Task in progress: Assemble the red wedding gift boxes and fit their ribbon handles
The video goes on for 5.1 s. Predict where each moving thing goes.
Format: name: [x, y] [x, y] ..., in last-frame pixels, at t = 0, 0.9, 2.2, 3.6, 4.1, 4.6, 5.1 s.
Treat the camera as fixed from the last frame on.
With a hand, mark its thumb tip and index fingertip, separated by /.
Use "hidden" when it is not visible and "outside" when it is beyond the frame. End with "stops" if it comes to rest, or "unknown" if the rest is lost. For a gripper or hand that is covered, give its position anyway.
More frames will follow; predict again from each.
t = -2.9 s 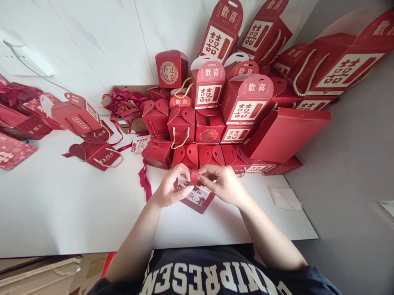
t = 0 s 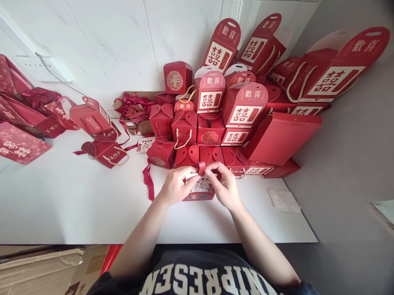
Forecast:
left hand: [198, 176]/[197, 179] [197, 176]/[196, 180] [202, 181]/[197, 181] [203, 178]/[200, 178] [204, 180]/[203, 175] [199, 176]/[194, 182] [200, 180]/[203, 171]
right hand: [206, 170]/[206, 174] [203, 178]/[206, 176] [205, 177]/[205, 178] [210, 174]/[199, 166] [211, 173]/[201, 173] [205, 177]/[206, 177] [211, 175]/[208, 172]

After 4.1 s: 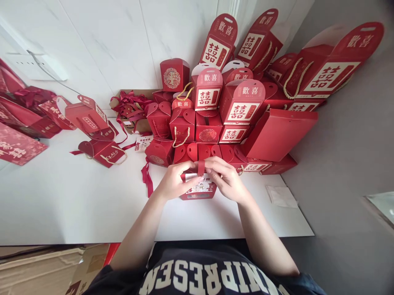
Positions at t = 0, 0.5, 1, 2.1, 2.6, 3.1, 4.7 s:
red gift box with window and attached card: [199, 185] [199, 185] [199, 185] [198, 186] [198, 185] [197, 183] [9, 145]
left hand: [202, 177]/[201, 173] [197, 174]/[193, 179] [198, 177]/[201, 169] [200, 175]/[199, 171] [198, 174]/[197, 175] [197, 174]/[194, 166] unknown
right hand: [209, 170]/[199, 170] [203, 174]/[204, 175] [209, 172]/[206, 169] [208, 175]/[204, 176] [207, 174]/[205, 174] [206, 175]/[206, 169] [251, 180]/[246, 182]

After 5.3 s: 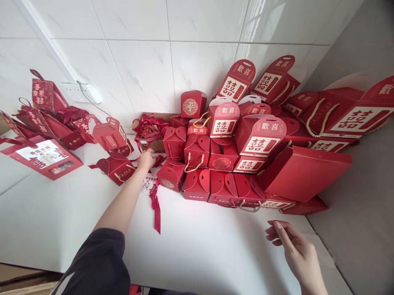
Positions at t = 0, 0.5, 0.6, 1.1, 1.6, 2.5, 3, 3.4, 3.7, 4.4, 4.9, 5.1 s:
plain red tapered gift box: [305, 172] [305, 172] [305, 172] [305, 172] [305, 172] [297, 247] [215, 230] stops
red ribbon handle: hidden [140, 145] [141, 145] [142, 141] [143, 138] [141, 125] [247, 232] [283, 223] [245, 196] [203, 187] [200, 187] [208, 188]
left hand: [159, 156]/[155, 155] [151, 154]/[149, 152] [148, 154]/[145, 148] [160, 167]/[156, 166] [145, 143]/[143, 139] [138, 138]/[133, 137] [209, 228]/[214, 238] [242, 226]/[226, 212] [222, 178]/[231, 170] [211, 174]/[215, 164] [213, 176]/[213, 167] [216, 179]/[217, 171]
right hand: [275, 224]/[269, 225] [268, 219]/[263, 221] [268, 219]/[263, 221] [267, 221]/[261, 222] [322, 194]/[321, 187] [344, 226]/[357, 222] [250, 221]/[239, 219] [241, 220]/[236, 217] [231, 176]/[229, 176] [219, 175]/[219, 175] [221, 177]/[219, 176] [222, 179]/[219, 180]

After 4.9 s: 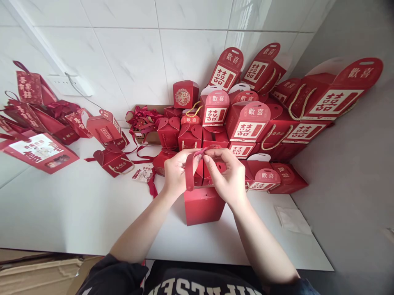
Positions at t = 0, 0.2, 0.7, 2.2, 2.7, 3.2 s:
red ribbon handle: [190, 167] [197, 168] [194, 154] [242, 175] stops
red box with arched handles: [103, 129] [103, 129] [103, 129] [76, 115] [103, 114] [124, 113]
left hand: [202, 158]/[201, 150] [204, 160]/[205, 153] [204, 162]/[199, 161] [90, 116]/[72, 124] unknown
right hand: [208, 157]/[206, 156] [210, 159]/[207, 160] [209, 170]/[208, 167] [251, 177]/[258, 177] [247, 179]/[252, 178] [248, 177]/[254, 177]

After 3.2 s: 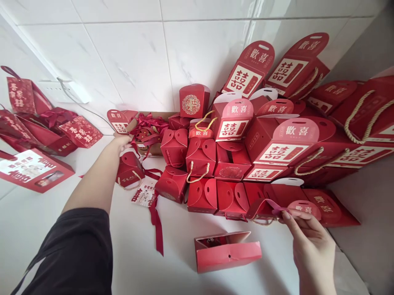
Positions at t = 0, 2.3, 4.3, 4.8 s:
red ribbon handle: [268, 208] [273, 216] [280, 227] [281, 231]
red box with arched handles: [122, 124] [124, 135] stops
right hand: [282, 214]/[287, 211] [291, 224]/[295, 222] [298, 239]/[299, 232] [300, 246]/[303, 240]

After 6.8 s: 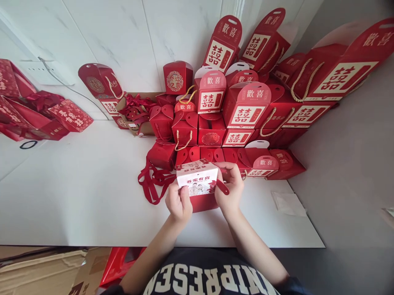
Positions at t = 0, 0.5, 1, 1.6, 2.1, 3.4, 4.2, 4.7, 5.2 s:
plain red tapered gift box: [203, 199] [204, 199] [201, 197] [202, 197] [203, 199] [203, 208] [200, 204] [203, 201] [205, 194]
red ribbon handle: [222, 186] [224, 191] [182, 190] [186, 186] [187, 191] [185, 167] [188, 176] [192, 215] [202, 187]
white printed card tag: [198, 179] [207, 188] [202, 194] [202, 193] [203, 193] [201, 186] [200, 192] [203, 204] [195, 198]
left hand: [183, 187]/[185, 185] [195, 192]/[195, 190] [198, 189]/[196, 178] [194, 188]/[194, 182] [201, 190]/[199, 184] [202, 171]/[199, 174] [202, 184]/[199, 184] [204, 207]/[206, 205] [208, 204]/[207, 199]
right hand: [216, 168]/[216, 168] [241, 172]/[244, 173] [205, 180]/[199, 178] [206, 176]/[206, 173] [205, 178]/[204, 177] [207, 176]/[198, 173] [212, 191]/[207, 180] [210, 207]/[212, 206] [214, 202]/[212, 203]

